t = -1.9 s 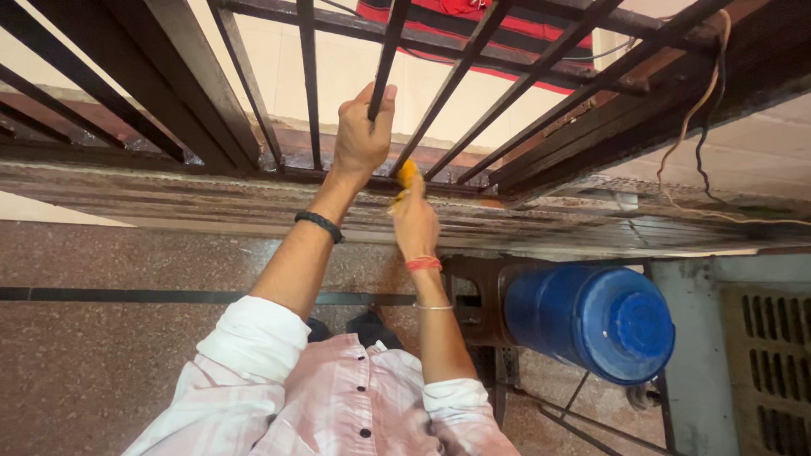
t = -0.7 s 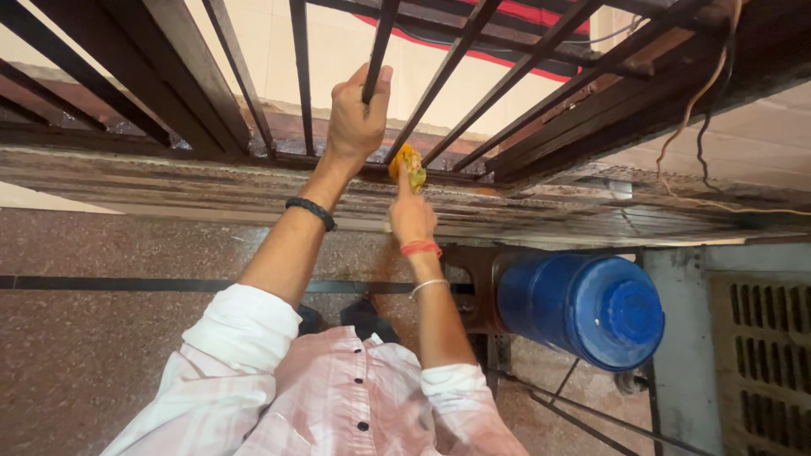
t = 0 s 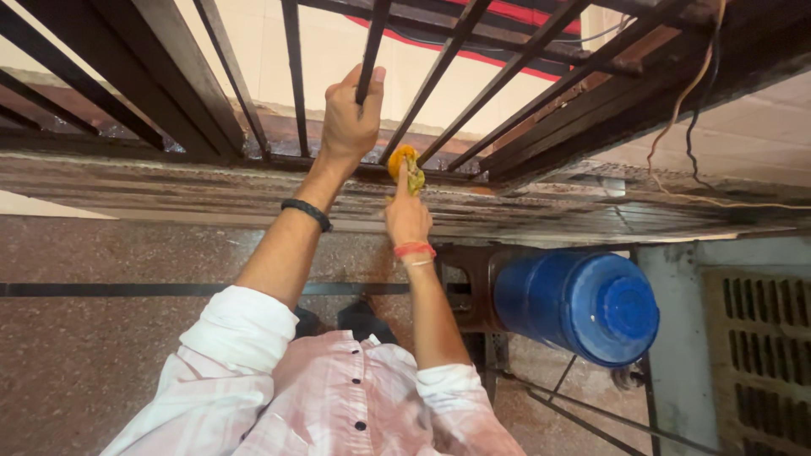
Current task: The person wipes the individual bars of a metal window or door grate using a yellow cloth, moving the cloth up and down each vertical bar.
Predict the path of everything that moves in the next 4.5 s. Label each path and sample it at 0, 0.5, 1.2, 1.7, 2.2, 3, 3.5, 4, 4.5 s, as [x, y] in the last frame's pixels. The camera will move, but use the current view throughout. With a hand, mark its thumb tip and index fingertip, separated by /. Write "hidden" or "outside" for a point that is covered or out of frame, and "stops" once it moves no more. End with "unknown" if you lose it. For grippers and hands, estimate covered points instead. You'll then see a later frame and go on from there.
right hand: [389, 199]/[407, 162] [398, 203]/[408, 162] [385, 209]/[398, 167] [408, 200]/[412, 159] [384, 206]/[398, 165] [394, 192]/[398, 151] [391, 206]/[397, 168] [395, 200]/[408, 161] [400, 194]/[411, 156]

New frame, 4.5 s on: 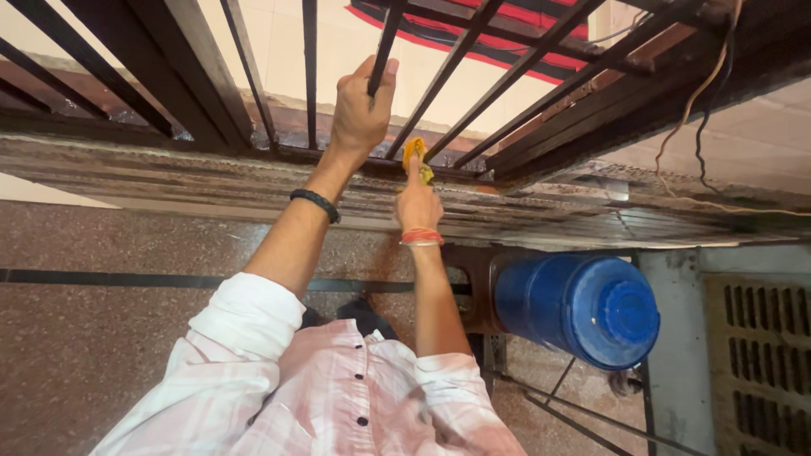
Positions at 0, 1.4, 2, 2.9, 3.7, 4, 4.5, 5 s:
yellow cloth: [417, 158] [408, 165] [439, 165] [513, 100] [490, 95] [459, 132] [443, 200] [530, 154]
right hand: [406, 190]/[418, 153] [385, 205]/[403, 163] [465, 158]/[460, 139] [487, 89]/[501, 94] [460, 73]/[488, 55] [428, 135]/[438, 132] [455, 189]/[468, 186] [585, 155]/[580, 139]

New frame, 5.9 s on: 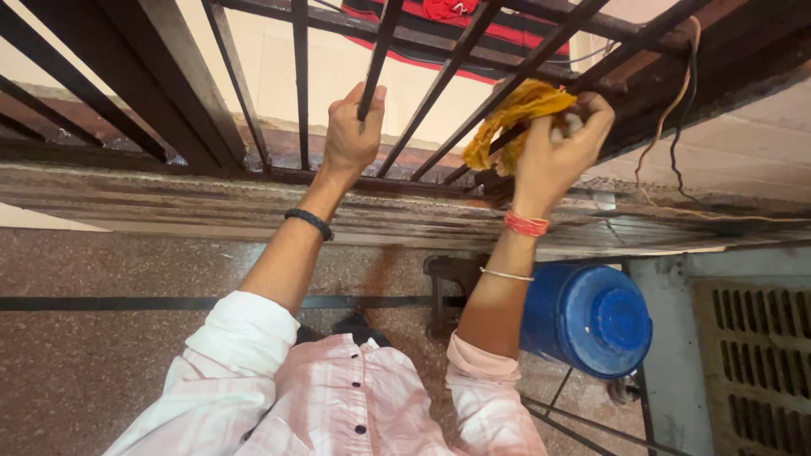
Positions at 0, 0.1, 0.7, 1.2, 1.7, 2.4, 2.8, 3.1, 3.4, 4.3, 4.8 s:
yellow cloth: [517, 118] [512, 119] [505, 141] [494, 148] [495, 150] [469, 168] [472, 168] [450, 179] [451, 189] [440, 205] [410, 190]
right hand: [549, 112]/[576, 99] [536, 111]/[556, 96] [529, 121]/[538, 103] [533, 119]/[533, 103] [529, 118]/[524, 109] [497, 144]/[485, 137] [503, 139]/[499, 127] [475, 175]/[476, 154] [474, 193]/[473, 181] [460, 179]/[465, 179] [414, 205]/[425, 166]

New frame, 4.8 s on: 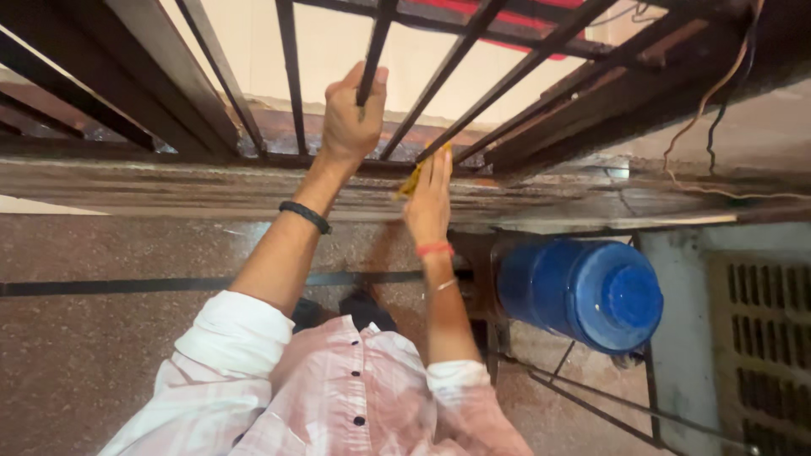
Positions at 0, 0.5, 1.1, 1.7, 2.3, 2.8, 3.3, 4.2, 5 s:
yellow cloth: [416, 176] [422, 157] [463, 117] [424, 150] [468, 121] [427, 154] [490, 98] [421, 163] [457, 126]
right hand: [421, 192]/[431, 150] [431, 171]/[432, 136] [480, 127]/[488, 96] [432, 151]/[435, 128] [484, 116]/[483, 85] [445, 151]/[435, 131] [507, 91]/[496, 64] [435, 167]/[426, 139] [477, 120]/[471, 91]

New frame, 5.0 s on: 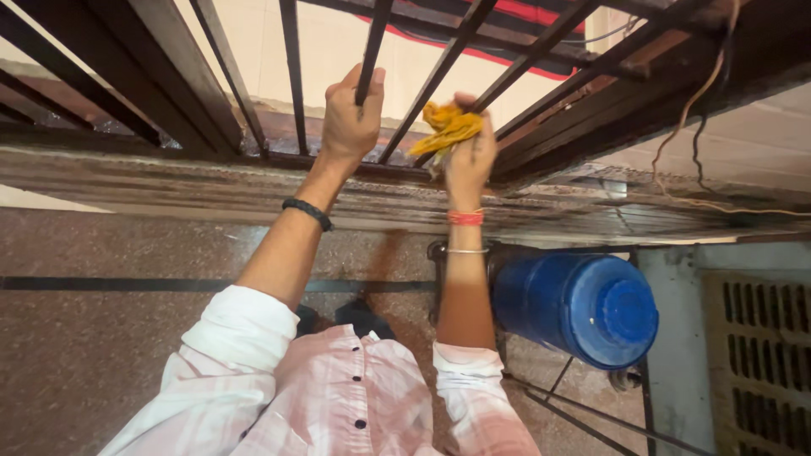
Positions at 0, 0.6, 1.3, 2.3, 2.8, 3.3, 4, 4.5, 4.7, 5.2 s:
yellow cloth: [446, 129] [417, 166] [444, 128] [388, 169] [381, 181] [416, 174] [455, 137] [476, 111] [448, 133] [456, 124]
right hand: [466, 125]/[460, 97] [433, 168]/[438, 148] [472, 118]/[470, 91] [390, 187]/[389, 155] [395, 180]/[391, 150] [439, 176]/[437, 146] [486, 133]/[495, 121] [512, 93]/[521, 88] [489, 115]/[496, 110] [500, 108]/[509, 106]

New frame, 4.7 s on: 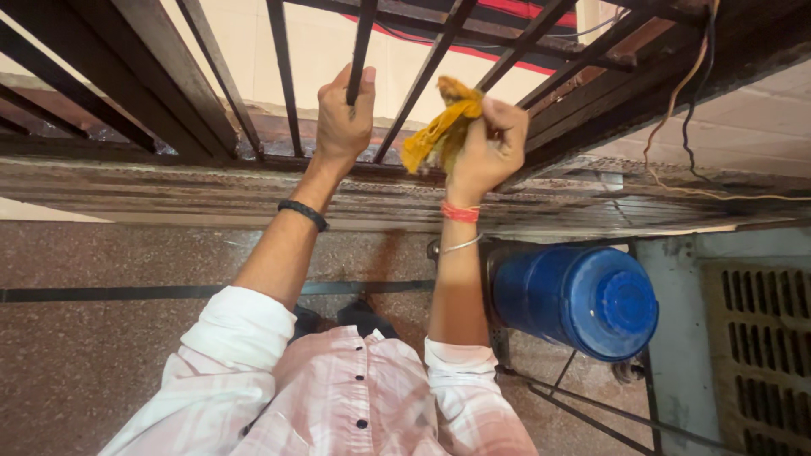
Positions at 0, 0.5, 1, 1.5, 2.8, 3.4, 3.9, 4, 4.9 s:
yellow cloth: [442, 128] [450, 119] [460, 104] [419, 157] [369, 177] [379, 193] [368, 181] [355, 185] [214, 229]
left hand: [370, 73]/[371, 102] [372, 74]/[373, 100] [369, 72]/[370, 99] [370, 73]/[372, 97] [371, 72]/[373, 100] [392, 107]/[392, 111] [312, 196]/[311, 159] [289, 233]/[287, 196] [228, 246]/[228, 230]
right hand: [482, 108]/[489, 103] [493, 102]/[502, 99] [494, 95]/[504, 94] [429, 157]/[435, 144] [388, 175]/[384, 153] [400, 197]/[399, 172] [380, 182]/[382, 163] [366, 187]/[367, 170] [222, 258]/[217, 237]

